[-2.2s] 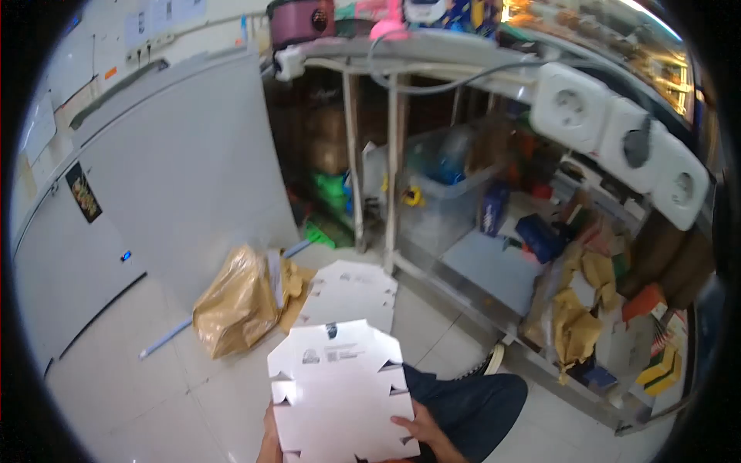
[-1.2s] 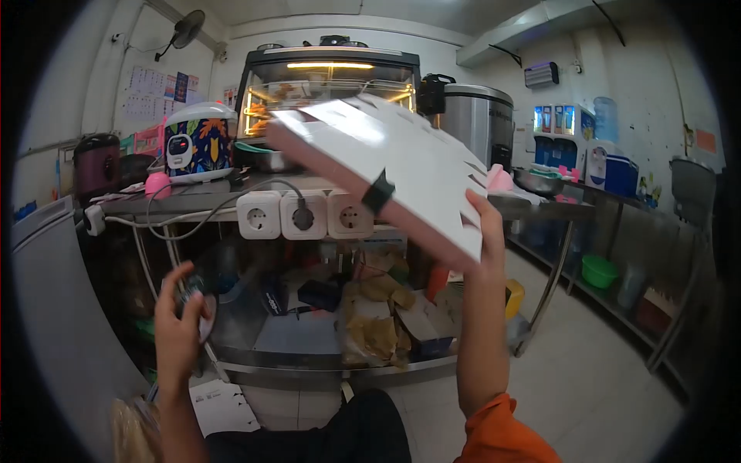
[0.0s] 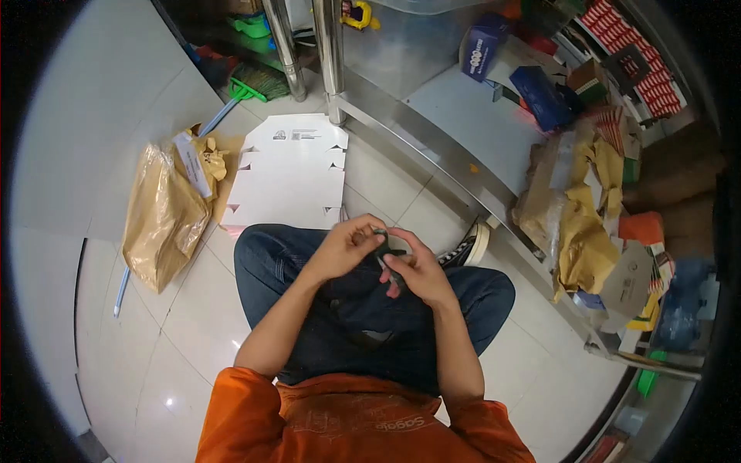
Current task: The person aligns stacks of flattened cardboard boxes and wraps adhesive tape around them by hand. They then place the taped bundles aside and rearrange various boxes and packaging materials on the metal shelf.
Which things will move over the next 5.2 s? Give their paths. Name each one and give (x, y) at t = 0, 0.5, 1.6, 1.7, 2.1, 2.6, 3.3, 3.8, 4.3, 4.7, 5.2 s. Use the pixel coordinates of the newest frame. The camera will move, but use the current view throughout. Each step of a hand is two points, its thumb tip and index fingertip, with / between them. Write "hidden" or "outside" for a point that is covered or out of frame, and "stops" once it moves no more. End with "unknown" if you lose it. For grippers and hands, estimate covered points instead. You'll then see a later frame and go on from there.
stack of flat red and white box blanks: (289, 176) (289, 176) (247, 165) (233, 152) (534, 109) (509, 89) (493, 104) (307, 239) (280, 307) stops
roll of dark green tape: (393, 255) (423, 210) (417, 216) (417, 216) (417, 216) (417, 216) (417, 216) (417, 216) (417, 216) (409, 221) (440, 307)
left hand: (382, 241)/(386, 233) (242, 195)/(234, 210) (194, 224)/(175, 206) (183, 224)/(162, 202) (421, 109)/(416, 83) (446, 81)/(424, 63) (432, 111)/(422, 99) (234, 292)/(212, 268) (247, 356)/(236, 347) (246, 355)/(238, 345) (237, 358)/(239, 347)
right hand: (389, 253)/(385, 240) (404, 216)/(413, 205) (303, 191)/(321, 157) (308, 199)/(326, 158) (534, 167)/(546, 156) (519, 146)/(533, 144) (510, 157)/(527, 156) (366, 289)/(372, 265) (376, 254)/(390, 257) (396, 227)/(413, 209) (441, 296)/(442, 288)

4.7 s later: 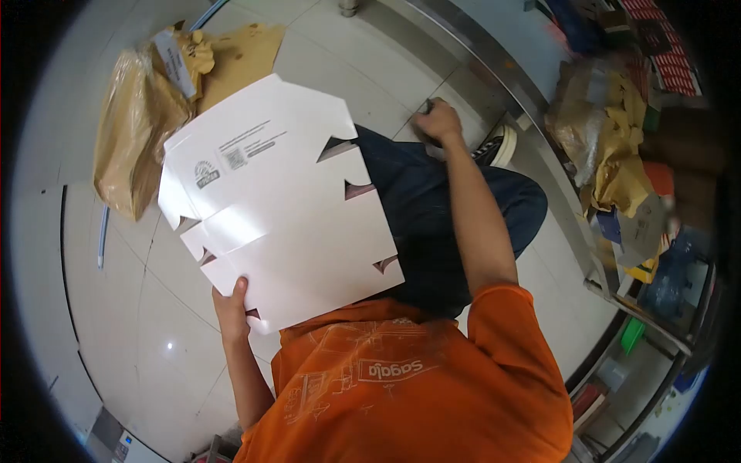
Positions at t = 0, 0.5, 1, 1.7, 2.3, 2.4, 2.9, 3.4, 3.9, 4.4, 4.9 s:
stack of flat red and white box blanks: (284, 208) (282, 208) (283, 218) (291, 221) (293, 221) (296, 213) (302, 213) (296, 208) (139, 67) (287, 205) (282, 206)
roll of dark green tape: (430, 113) (484, 202) (373, 339) (362, 326) hidden hidden hidden hidden (401, 369) (327, 163) (279, 182)
left hand: (242, 276)/(231, 266) (231, 282)/(232, 269) (214, 272)/(226, 274) (217, 275)/(231, 273) (212, 281)/(226, 272) (217, 283)/(230, 274) (223, 284)/(239, 274) (188, 304)/(198, 281) (80, 278)/(64, 224) (211, 200)/(212, 186) (297, 108)/(281, 96)
right hand: (417, 117)/(435, 101) (496, 185)/(494, 176) (376, 331)/(369, 316) (352, 301)/(372, 273) (357, 296)/(357, 278) (353, 280)/(360, 255) (394, 277)/(457, 261) (357, 303)/(349, 298) unknown

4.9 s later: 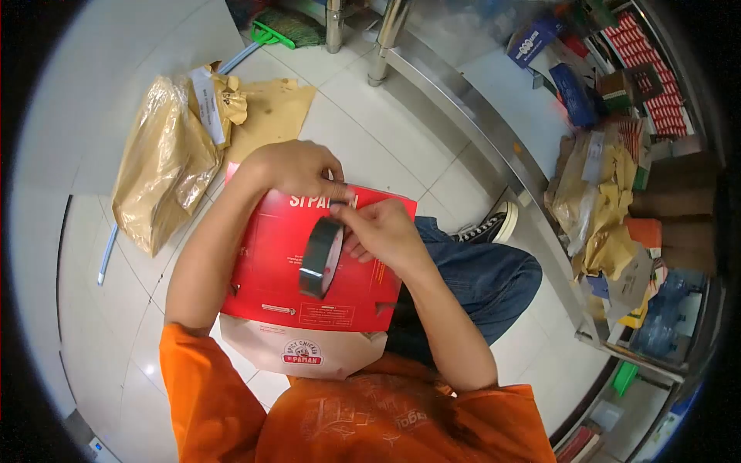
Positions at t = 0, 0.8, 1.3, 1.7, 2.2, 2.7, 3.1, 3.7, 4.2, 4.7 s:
stack of flat red and white box blanks: (310, 272) (321, 263) (315, 274) (315, 269) (315, 269) (315, 269) (315, 269) (315, 272) (316, 250) (315, 249)
roll of dark green tape: (322, 257) (286, 387) (379, 317) (374, 327) (362, 326) (373, 328) (411, 366) (390, 370) (439, 347) (363, 371)
left hand: (343, 192)/(325, 174) (354, 202)/(335, 186) (357, 193)/(352, 156) (378, 288)/(374, 276) (360, 284)/(356, 281) (354, 286)/(344, 281) (210, 315)/(179, 283) (267, 356)/(265, 331) (268, 322)/(285, 305) (290, 320)/(300, 303)
right hand: (336, 206)/(345, 240) (272, 365)/(277, 357) (384, 295)/(385, 281) (375, 296)/(387, 268) (349, 316)/(368, 274) (371, 303)/(370, 292) (416, 346)/(416, 340) (393, 344)/(391, 339) (477, 319)/(470, 316) (360, 352)/(362, 351)

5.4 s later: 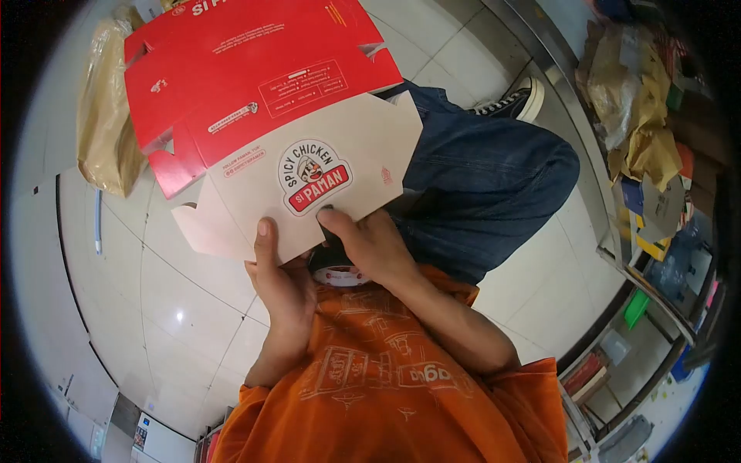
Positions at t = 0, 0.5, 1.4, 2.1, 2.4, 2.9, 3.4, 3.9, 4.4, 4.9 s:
stack of flat red and white box blanks: (276, 122) (284, 120) (250, 98) (191, 121) (272, 186) (263, 159) (276, 181) (273, 185) (272, 171) (274, 176)
roll of dark green tape: (339, 266) (328, 269) hidden (435, 60) (286, 129) (282, 68) (268, 122) (257, 145) (302, 256) (321, 214)
left hand: (258, 221)/(267, 199) (235, 237)/(257, 207) (208, 264)/(120, 239) unknown
right hand: (323, 213)/(321, 204) (338, 240)/(336, 227) (337, 187)/(311, 157) unknown

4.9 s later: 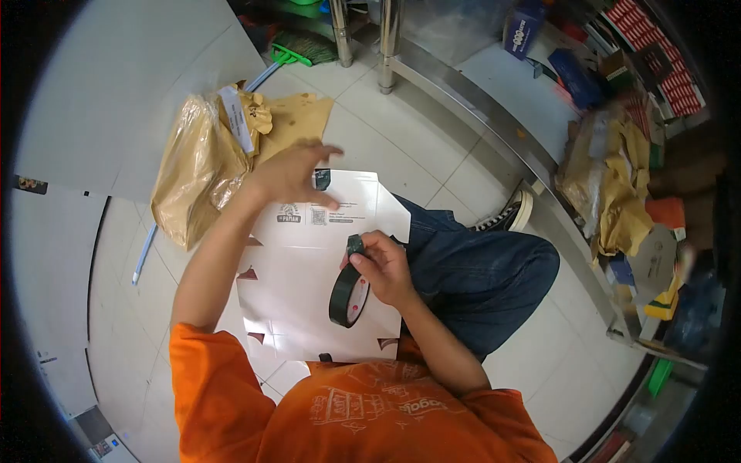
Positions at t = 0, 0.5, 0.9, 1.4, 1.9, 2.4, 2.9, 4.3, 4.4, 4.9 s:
stack of flat red and white box blanks: (322, 266) (323, 253) (323, 253) (323, 253) (303, 254) (290, 236) (289, 240) (296, 233) (297, 232) (310, 236)
roll of dark green tape: (350, 294) (335, 285) (343, 287) (289, 281) (289, 245) (318, 252) (333, 251) (334, 258) (334, 261) (323, 267)
left hand: (335, 190)/(336, 160) (327, 283)/(328, 249) (349, 282)/(343, 251) (284, 281)/(261, 260) (249, 235)/(234, 220) (252, 231)/(238, 215) (253, 230)/(240, 215) (253, 230)/(241, 211) stops
right hand: (352, 259)/(352, 253) (367, 264)/(363, 256) (362, 244)/(383, 246) (377, 228)/(403, 219) (322, 190)/(331, 173) (315, 182)/(323, 170) (319, 179)/(322, 163) (316, 157)/(322, 169) (313, 160)/(317, 172) (321, 167)/(322, 180)

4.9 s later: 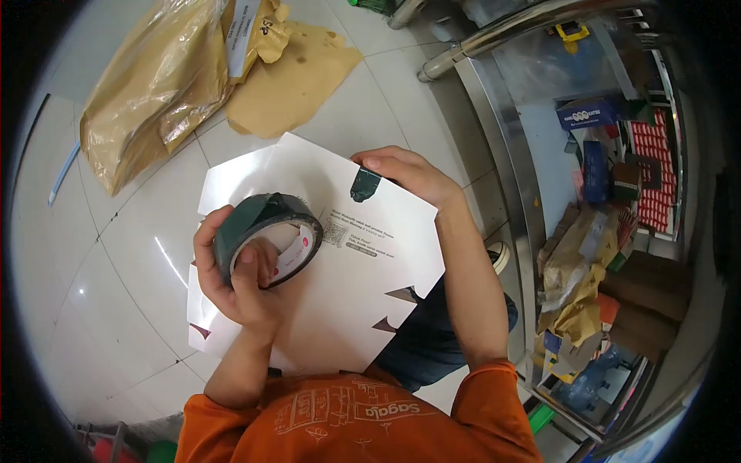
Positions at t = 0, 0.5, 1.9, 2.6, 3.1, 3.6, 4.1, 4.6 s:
stack of flat red and white box blanks: (315, 264) (318, 269) (335, 269) hidden hidden hidden hidden hidden
roll of dark green tape: (269, 242) (266, 236) hidden (455, 356) (455, 356) (455, 356) hidden hidden
torn brown paper package of white sheets: (581, 275) (581, 275) (581, 275) (581, 275) (581, 275) (581, 275) (581, 272) (567, 262)
left hand: (240, 244)/(225, 204) (251, 247)/(236, 205) (260, 260)/(238, 217) unknown
right hand: (360, 168)/(344, 178) (374, 156)/(365, 176) (500, 357)/(499, 353) outside unknown

